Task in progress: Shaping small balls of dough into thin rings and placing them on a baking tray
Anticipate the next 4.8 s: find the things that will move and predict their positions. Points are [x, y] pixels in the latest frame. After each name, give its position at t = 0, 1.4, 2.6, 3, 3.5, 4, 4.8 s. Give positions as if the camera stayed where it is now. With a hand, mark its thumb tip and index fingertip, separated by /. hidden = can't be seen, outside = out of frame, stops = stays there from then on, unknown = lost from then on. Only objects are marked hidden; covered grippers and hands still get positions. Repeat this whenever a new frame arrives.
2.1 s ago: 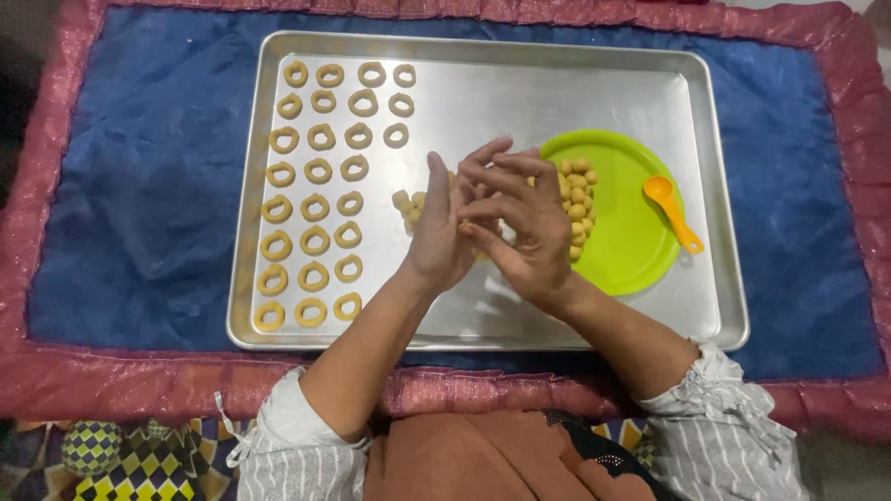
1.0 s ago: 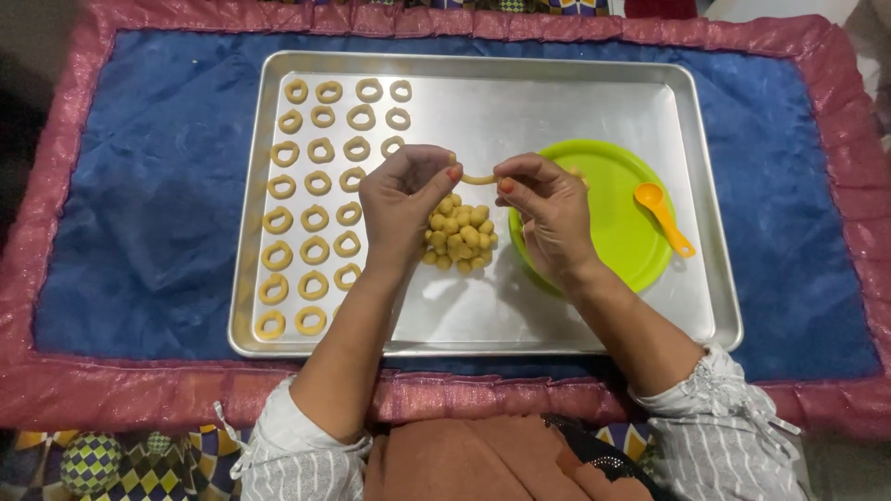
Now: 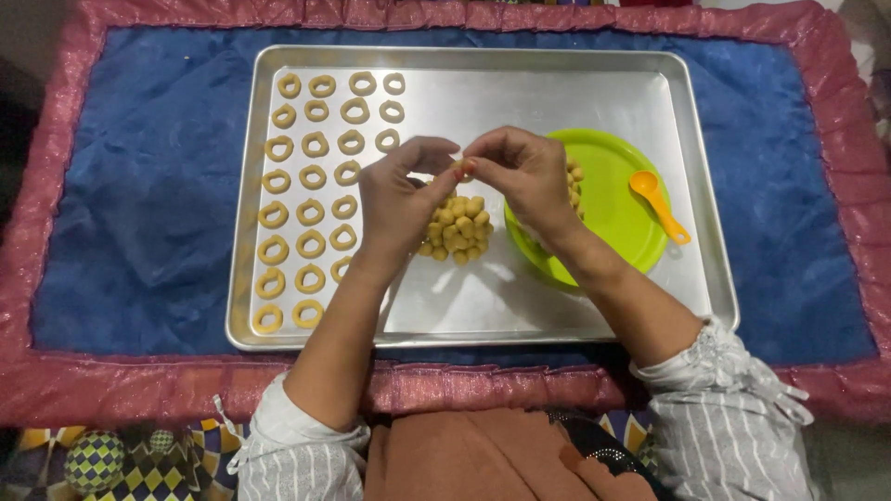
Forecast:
yellow dough piece: [461, 167] [374, 165] hidden hidden hidden hidden [372, 174]
cluster of small dough balls: [455, 228] [455, 228] [443, 257] [444, 260] [451, 267] stops
left hand: [463, 172]/[456, 148] [360, 193]/[368, 175] [365, 161]/[376, 159] [369, 164]/[375, 162] [369, 155]/[379, 157] [370, 153]/[371, 149] [391, 134]/[391, 99]
right hand: [454, 166]/[460, 153] [414, 164]/[415, 166] [437, 237]/[450, 237] [419, 209]/[427, 192] [412, 227]/[422, 221] [418, 237]/[420, 215] [460, 217]/[447, 199]

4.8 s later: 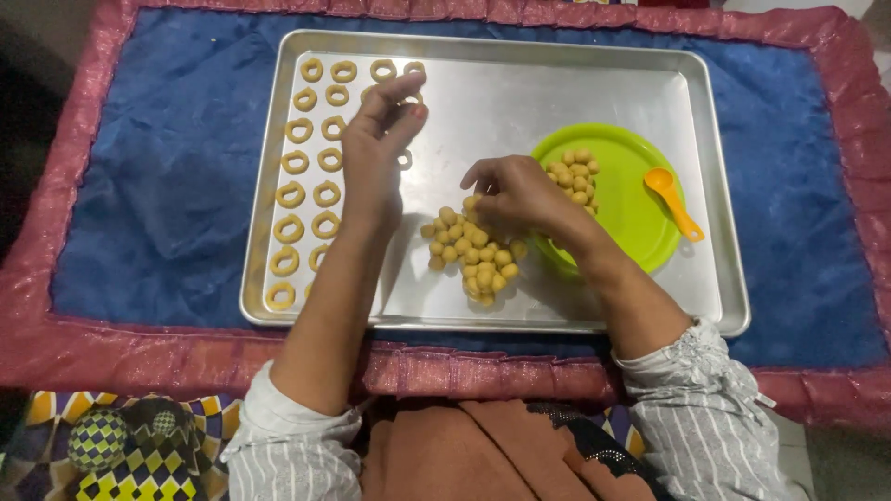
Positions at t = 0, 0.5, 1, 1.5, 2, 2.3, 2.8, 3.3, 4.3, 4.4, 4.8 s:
yellow dough piece: hidden [478, 189] [496, 170] [491, 155] [481, 172] [474, 183] [461, 205] [456, 198] [445, 192] stops
cluster of small dough balls: [472, 252] [472, 252] [476, 256] [489, 254] hidden hidden hidden [482, 283] hidden hidden hidden
left hand: [421, 117]/[423, 82] [475, 209]/[476, 183] [431, 215]/[423, 205] [462, 201]/[465, 183] [367, 152]/[414, 93] [384, 157]/[440, 100] [384, 166]/[462, 110] [378, 148]/[469, 112] [352, 154]/[448, 109] [361, 146]/[467, 105] [356, 146]/[466, 102]
right hand: [481, 208]/[468, 190] [483, 188]/[486, 170] [493, 174]/[490, 159] [494, 155]/[486, 143] [409, 284]/[419, 182] [430, 304]/[448, 192] [440, 271]/[460, 167] [469, 243]/[470, 138] [429, 315]/[412, 210] [436, 273]/[433, 170] [437, 271]/[438, 171]

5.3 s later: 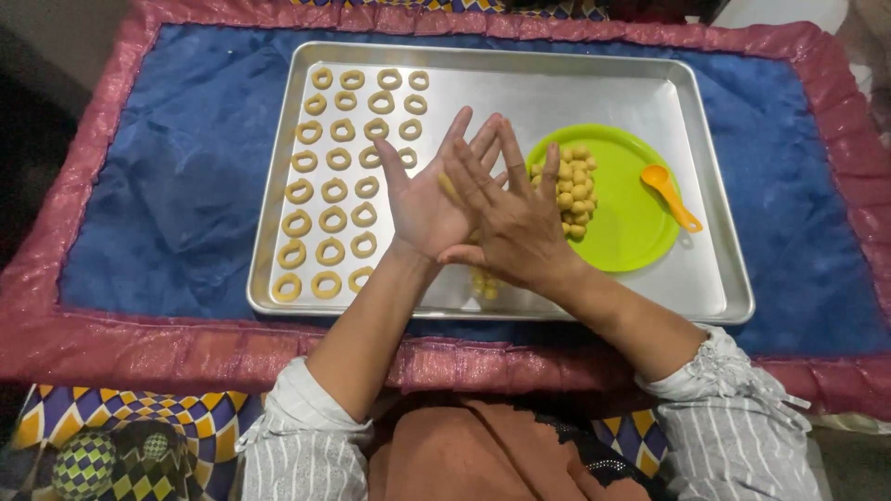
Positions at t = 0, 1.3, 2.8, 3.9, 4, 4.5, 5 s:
right hand: [432, 259]/[441, 162] [437, 285]/[430, 181] [430, 261]/[438, 164] [435, 276]/[432, 179] [439, 264]/[446, 162] [434, 271]/[441, 173] [433, 281]/[430, 180]

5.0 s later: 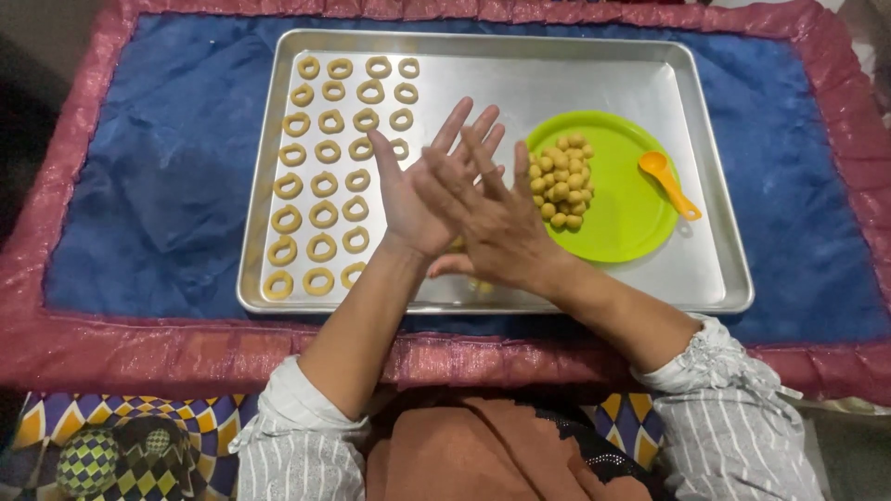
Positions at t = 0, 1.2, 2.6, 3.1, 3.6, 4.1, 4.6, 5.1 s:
yellow dough piece: hidden [464, 151] [462, 174] [391, 188] [383, 183] stops
yellow dough piece: hidden hidden hidden hidden hidden [434, 226] [455, 175] hidden
left hand: [363, 134]/[463, 100] [440, 131]/[435, 121] [436, 165]/[444, 150] [376, 180]/[376, 168] [369, 172]/[377, 161] [435, 121]/[442, 113] [396, 151]/[455, 101] [363, 152]/[448, 96]
right hand: [423, 275]/[417, 173] [476, 170]/[483, 149] [447, 157]/[448, 150] [391, 174]/[396, 169] [405, 163]/[409, 157] [439, 233]/[429, 228] [446, 241]/[455, 140] [421, 264]/[434, 165]

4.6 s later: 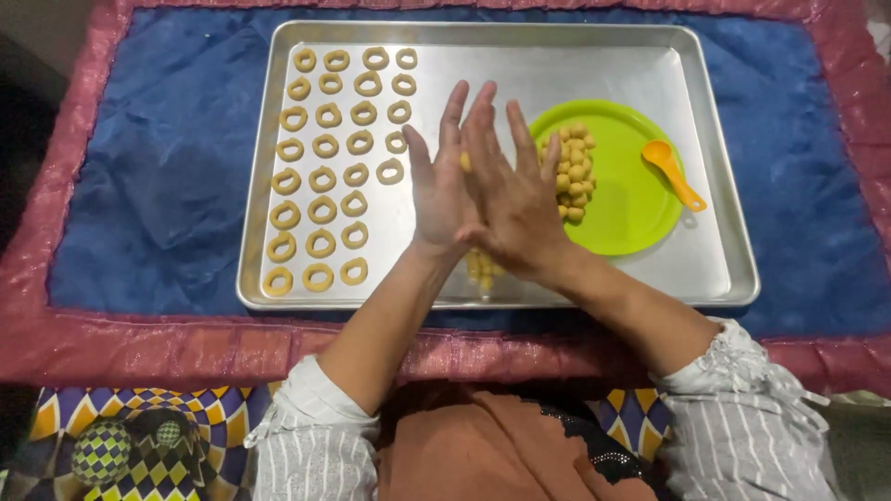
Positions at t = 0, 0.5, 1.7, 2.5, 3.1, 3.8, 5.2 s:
left hand: [405, 136]/[465, 84] [371, 138]/[458, 79] [396, 123]/[473, 88] [382, 128]/[475, 94] [380, 133]/[475, 98] [380, 131]/[475, 97] [384, 135]/[479, 103]
right hand: [456, 230]/[465, 124] [431, 253]/[444, 151] [422, 292]/[427, 180] [448, 250]/[453, 148] [436, 295]/[426, 184] [435, 294]/[427, 182] [445, 304]/[428, 193]

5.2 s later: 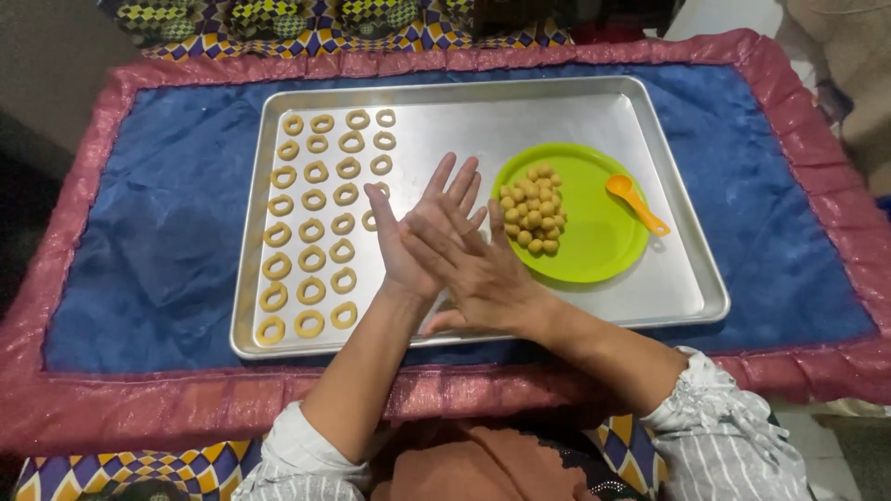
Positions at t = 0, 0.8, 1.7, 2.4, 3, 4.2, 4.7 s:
yellow dough piece: hidden [443, 220] [445, 208] hidden hidden [437, 226] [457, 203]
left hand: [360, 187]/[447, 153] [361, 189]/[457, 152] [359, 189]/[454, 152] [355, 188]/[447, 145] [355, 190]/[450, 148] [359, 187]/[452, 143] [457, 213]/[463, 190]
right hand: [427, 342]/[404, 238] [427, 294]/[433, 191] [438, 292]/[440, 181] [426, 322]/[416, 214] [423, 313]/[413, 212] [434, 246]/[444, 228] [480, 205]/[484, 193]

